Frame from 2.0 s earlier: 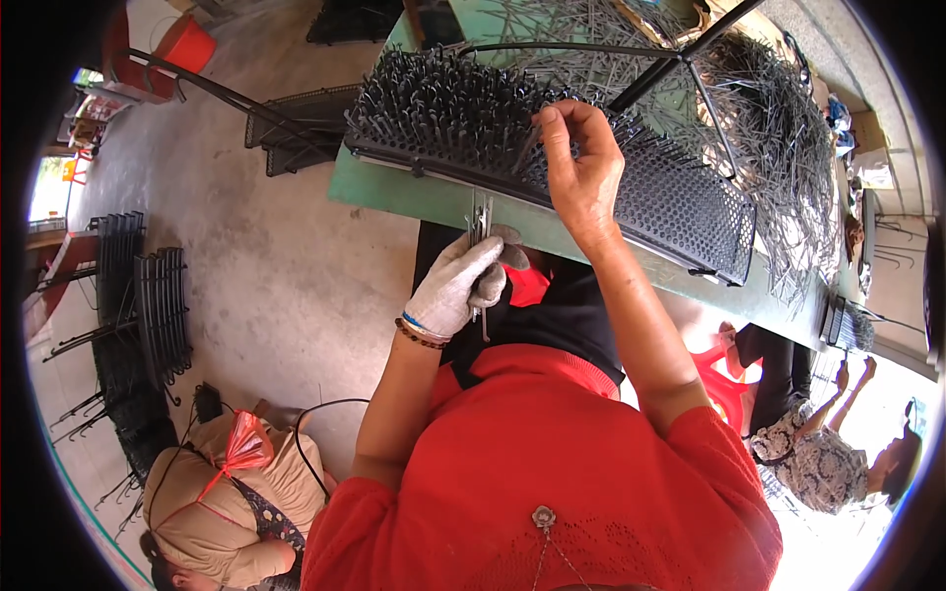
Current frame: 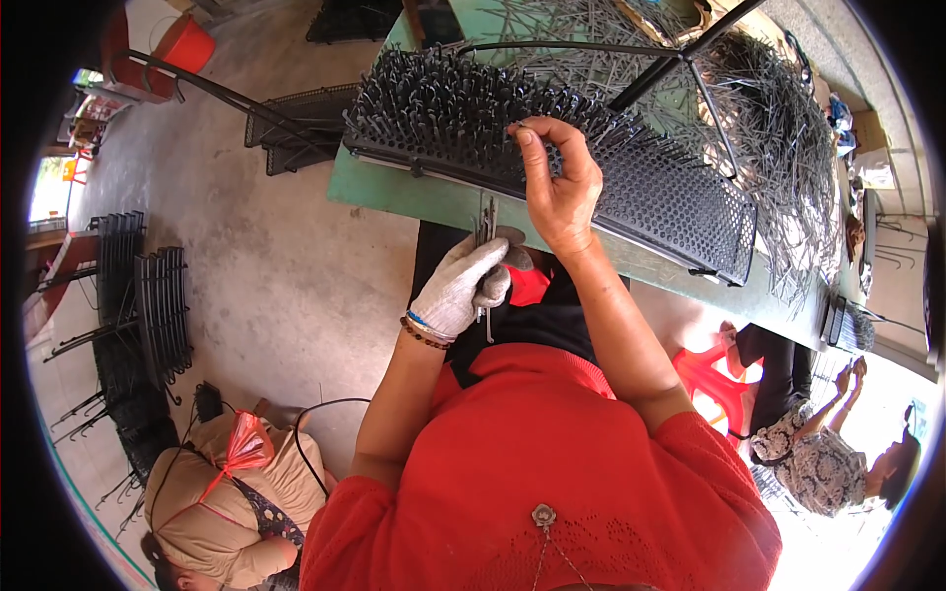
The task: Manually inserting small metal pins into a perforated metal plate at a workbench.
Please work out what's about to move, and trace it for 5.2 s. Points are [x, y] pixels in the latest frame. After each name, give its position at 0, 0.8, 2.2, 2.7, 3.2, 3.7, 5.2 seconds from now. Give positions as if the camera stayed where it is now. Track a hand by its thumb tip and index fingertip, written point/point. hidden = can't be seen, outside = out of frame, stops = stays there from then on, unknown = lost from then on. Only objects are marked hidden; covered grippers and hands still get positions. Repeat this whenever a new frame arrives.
bundle of metal pins: [486, 241] [486, 239] hidden [488, 239] [488, 239] [491, 241] [626, 231]
right hand: [523, 133]/[528, 127] [522, 144]/[521, 123] [521, 154]/[513, 138] [522, 154]/[513, 133] [522, 160]/[510, 137] [517, 172]/[504, 142] [648, 234]/[616, 210]

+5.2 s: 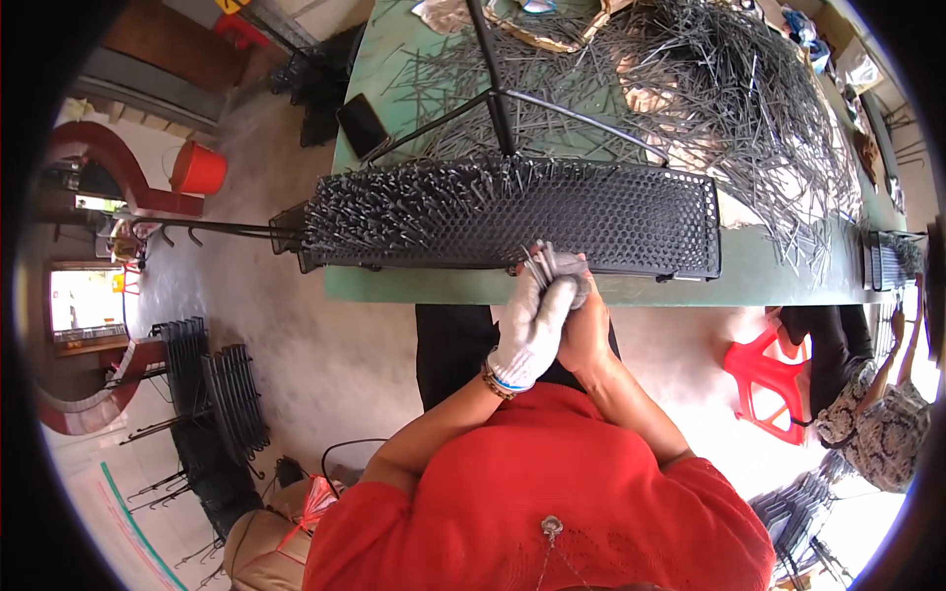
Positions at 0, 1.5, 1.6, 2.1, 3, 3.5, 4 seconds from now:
bundle of metal pins: [544, 269] [517, 282] [516, 282] [511, 284] [498, 287] [506, 273] [512, 268]
left hand: [562, 280]/[571, 263] [523, 287]/[540, 289] [521, 287]/[538, 286] [515, 286]/[532, 286] [504, 291]/[521, 284] [513, 291]/[528, 285] [519, 284]/[534, 279]
right hand: [581, 260]/[542, 248] [521, 176]/[525, 159] [521, 178]/[524, 161] [508, 191]/[505, 178] [512, 208]/[514, 188] [520, 251]/[519, 243] [562, 197]/[558, 199]

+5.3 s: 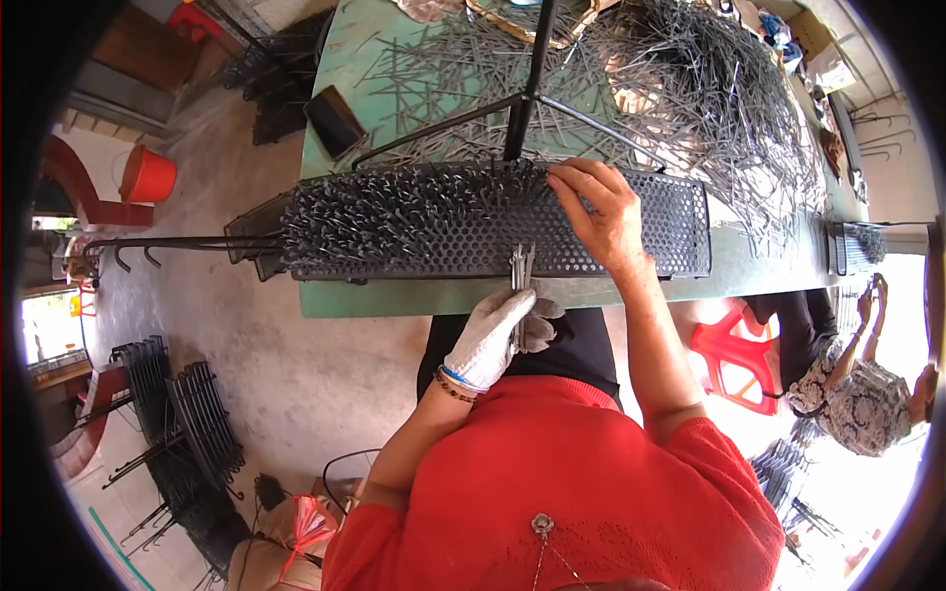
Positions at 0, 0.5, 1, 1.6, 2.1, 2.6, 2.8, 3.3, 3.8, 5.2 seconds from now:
right hand: [559, 183]/[557, 169] [558, 182]/[558, 166] [534, 246]/[534, 242] [566, 172]/[565, 162] [560, 161]/[560, 152] [561, 163]/[561, 157] [564, 166]/[566, 159] [565, 170]/[570, 162] [547, 181]/[550, 168] [540, 196]/[543, 186]

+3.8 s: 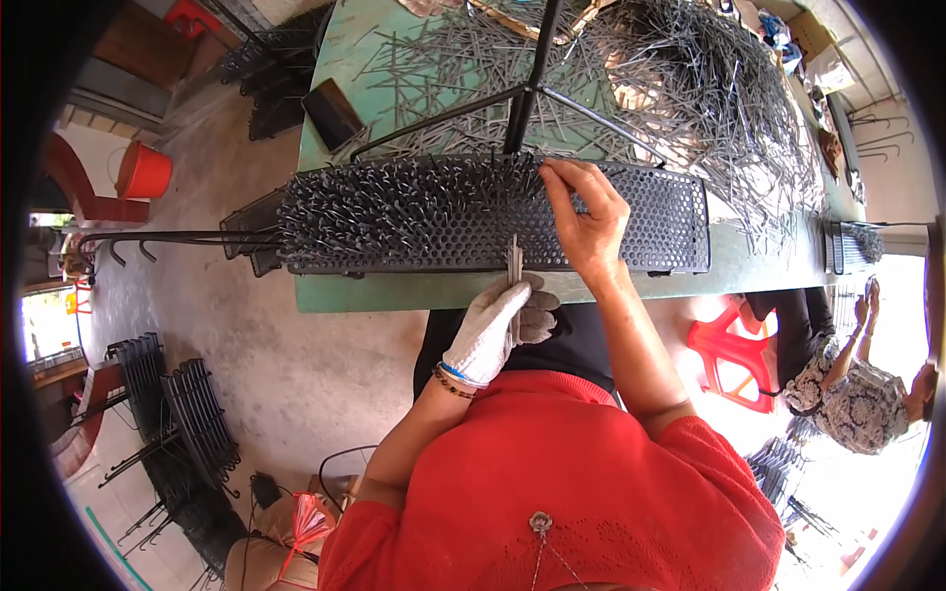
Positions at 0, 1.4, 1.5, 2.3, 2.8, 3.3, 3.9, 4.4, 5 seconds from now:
few hooked metal pins: hidden hidden hidden hidden hidden [528, 264] [542, 170] [534, 176] [516, 191]
right hand: [548, 174]/[550, 161] [540, 189]/[543, 179] [541, 190]/[544, 181] [539, 195]/[536, 177] [528, 229]/[530, 219] [538, 229]/[537, 230] [556, 166]/[552, 153] [546, 177]/[543, 163] [531, 198]/[525, 182]

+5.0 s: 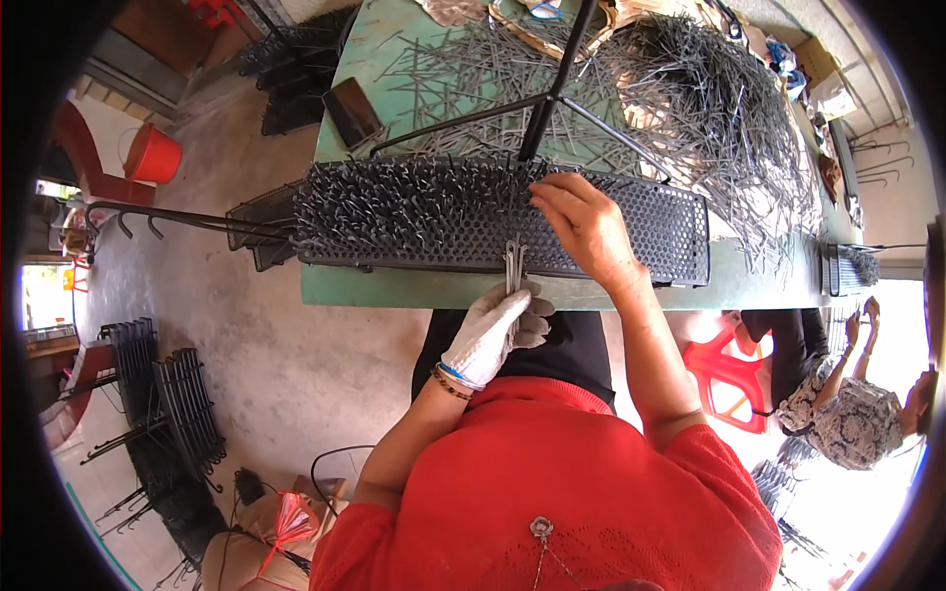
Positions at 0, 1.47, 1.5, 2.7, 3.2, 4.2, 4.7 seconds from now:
bundle of metal pins: [513, 279] [504, 281] [504, 281] [508, 283] [494, 279] [504, 281] [504, 281]
few hooked metal pins: hidden [519, 198] [518, 198] [524, 193] [518, 236] [514, 201] [511, 198]
left hand: [522, 293]/[533, 291] [514, 293]/[528, 290] [514, 294]/[528, 290] [517, 296]/[531, 290] [503, 290]/[521, 283] [512, 294]/[529, 290] [511, 293]/[530, 291]
right hand: [543, 203]/[538, 188] [540, 182]/[540, 176] [541, 183]/[540, 177] [543, 175]/[543, 167] [538, 190]/[532, 185] [527, 183]/[528, 174] [523, 190]/[522, 183]

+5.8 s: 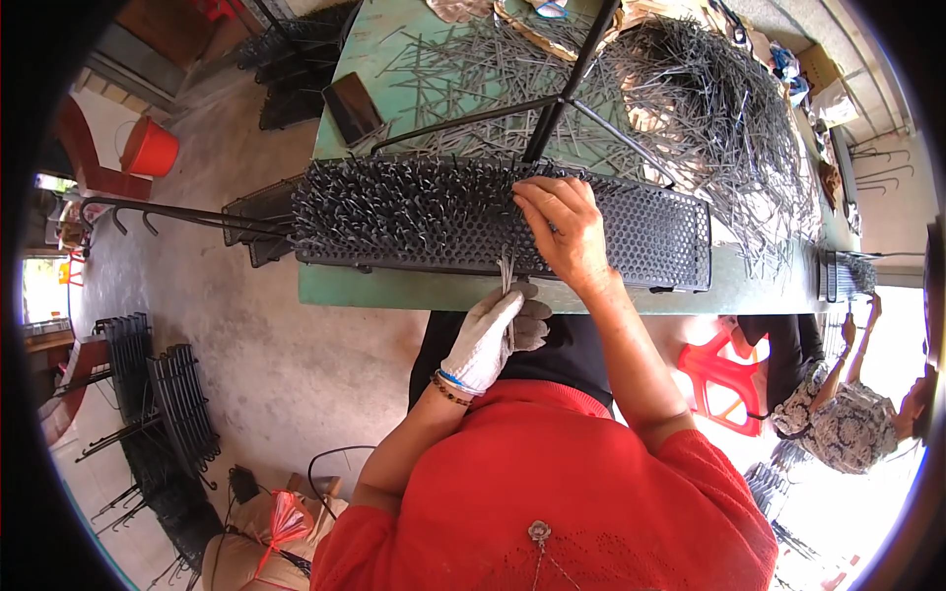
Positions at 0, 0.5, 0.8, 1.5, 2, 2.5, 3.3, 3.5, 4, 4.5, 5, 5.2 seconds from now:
right hand: [524, 204]/[522, 189] [526, 210]/[515, 191] [529, 212]/[521, 192] [544, 229]/[543, 206] [571, 206]/[578, 182] [558, 194]/[560, 179] [535, 226]/[538, 208] [527, 243]/[531, 232] [534, 189]/[538, 176] [524, 198]/[528, 184] [515, 217]/[515, 204] [517, 223]/[522, 206]

